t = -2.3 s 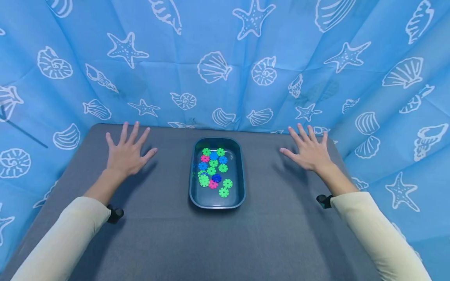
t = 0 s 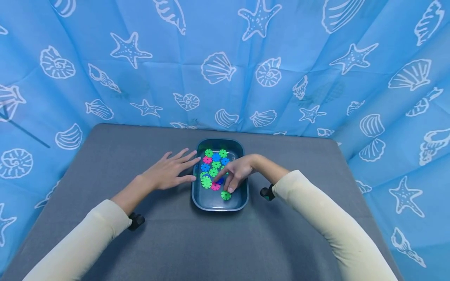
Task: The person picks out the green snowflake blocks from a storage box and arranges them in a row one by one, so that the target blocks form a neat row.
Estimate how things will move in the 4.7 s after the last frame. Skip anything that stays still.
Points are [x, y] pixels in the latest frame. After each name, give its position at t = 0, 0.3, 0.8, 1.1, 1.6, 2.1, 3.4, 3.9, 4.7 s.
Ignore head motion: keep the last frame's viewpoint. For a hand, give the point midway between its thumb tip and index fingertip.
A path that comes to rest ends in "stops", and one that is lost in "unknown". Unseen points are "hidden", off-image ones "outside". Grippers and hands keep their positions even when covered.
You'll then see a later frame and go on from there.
green snowflake block: [226, 195] [226, 194] [226, 203] [227, 205] [230, 207] [227, 209] [234, 204] [250, 186] [261, 164]
right hand: [224, 185] [224, 183] [225, 192] [227, 195] [231, 203] [227, 204] [233, 197] [251, 178] [271, 162]

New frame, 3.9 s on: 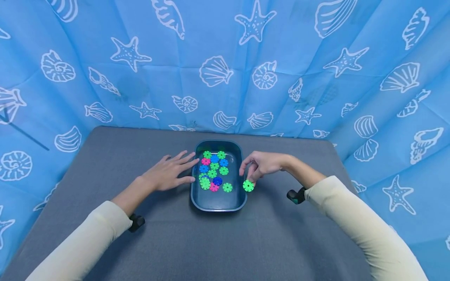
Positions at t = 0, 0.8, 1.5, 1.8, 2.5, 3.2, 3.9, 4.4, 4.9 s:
green snowflake block: [248, 186] [258, 165] stops
green snowflake block: [228, 187] [228, 187] [228, 187] [228, 187] [228, 187] [225, 191] [221, 205] [220, 207] [217, 207]
right hand: [249, 178] [268, 163] [264, 158] [247, 154] [227, 175] [225, 178] [217, 189] [217, 195] [210, 203]

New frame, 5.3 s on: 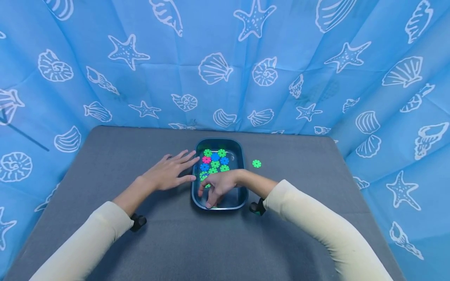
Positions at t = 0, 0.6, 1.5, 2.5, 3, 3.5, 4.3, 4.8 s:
green snowflake block: [216, 205] [213, 205] [256, 168] [265, 164] stops
right hand: [206, 200] [209, 197] [258, 162] [274, 163] [273, 162] [253, 149] [214, 173] [208, 178]

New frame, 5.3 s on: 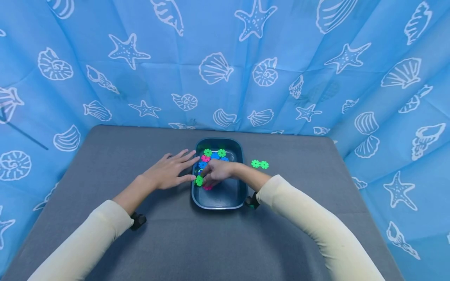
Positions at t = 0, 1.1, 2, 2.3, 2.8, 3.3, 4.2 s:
green snowflake block: [199, 181] [197, 179] [201, 179] [210, 176] [241, 164] [269, 160] [273, 166]
right hand: [205, 179] [200, 183] [208, 178] [216, 174] [249, 163] [277, 159] [282, 166]

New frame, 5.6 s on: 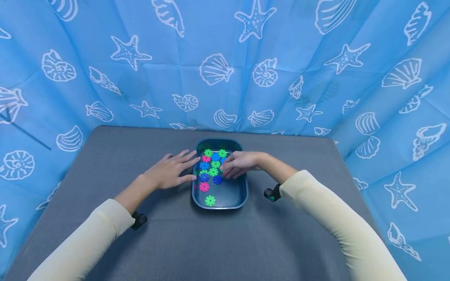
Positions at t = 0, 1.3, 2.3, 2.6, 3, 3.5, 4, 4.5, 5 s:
green snowflake block: [210, 201] [207, 205] [204, 204] [208, 204] [223, 198] [256, 177] [280, 170] stops
right hand: [225, 169] [207, 195] [206, 204] [209, 203] [225, 194] [260, 171] [286, 166] [291, 164] [290, 167]

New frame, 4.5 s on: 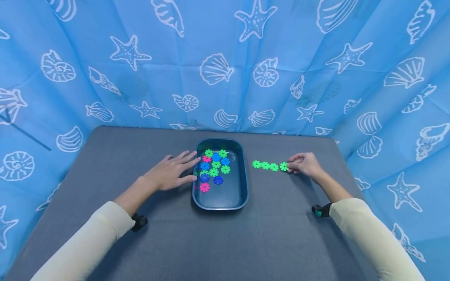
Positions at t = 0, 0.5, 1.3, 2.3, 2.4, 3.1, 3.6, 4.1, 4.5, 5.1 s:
right hand: [292, 164] [291, 167] [292, 160] [229, 147] [224, 150] [209, 167] [208, 170] [202, 178] [203, 177] [207, 173]

